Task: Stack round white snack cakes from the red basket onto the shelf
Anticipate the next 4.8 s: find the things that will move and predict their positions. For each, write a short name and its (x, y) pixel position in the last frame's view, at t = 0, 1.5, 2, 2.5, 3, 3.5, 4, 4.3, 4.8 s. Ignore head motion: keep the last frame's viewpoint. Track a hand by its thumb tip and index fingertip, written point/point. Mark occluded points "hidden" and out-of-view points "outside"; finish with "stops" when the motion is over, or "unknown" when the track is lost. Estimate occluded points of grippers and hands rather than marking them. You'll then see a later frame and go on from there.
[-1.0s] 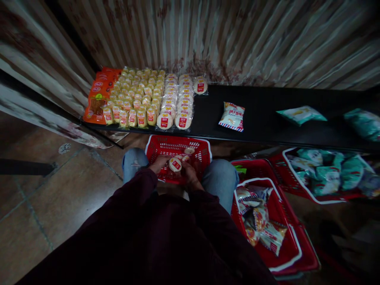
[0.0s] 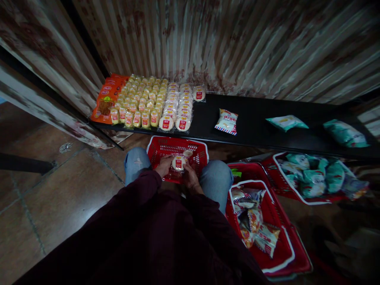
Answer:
left hand: (177, 155)/(174, 156) (181, 162)/(180, 161) unknown

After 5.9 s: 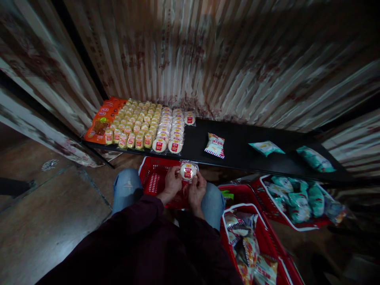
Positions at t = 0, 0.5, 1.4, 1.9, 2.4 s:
round white snack cake in clear wrapper with red label: (188, 172) (192, 161) (196, 144) (196, 139) (196, 134)
left hand: (180, 176)/(182, 171) (182, 165)/(186, 160) (188, 150)/(190, 144) unknown
right hand: (196, 177)/(195, 172) (200, 165)/(199, 162) (203, 150)/(202, 146) (203, 146)/(201, 141) (201, 142)/(200, 137)

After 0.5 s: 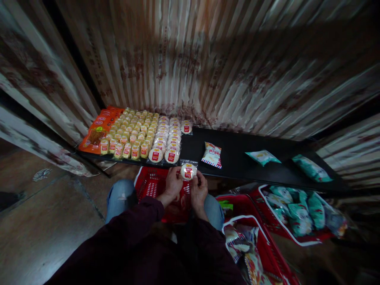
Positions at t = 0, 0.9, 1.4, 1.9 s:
round white snack cake in clear wrapper with red label: (189, 172) (192, 154) (192, 148) (192, 144)
left hand: (179, 176)/(183, 170) (184, 160)/(186, 153) unknown
right hand: (196, 176)/(196, 172) (200, 160)/(198, 156) (200, 155)/(198, 150) (198, 151)/(196, 146)

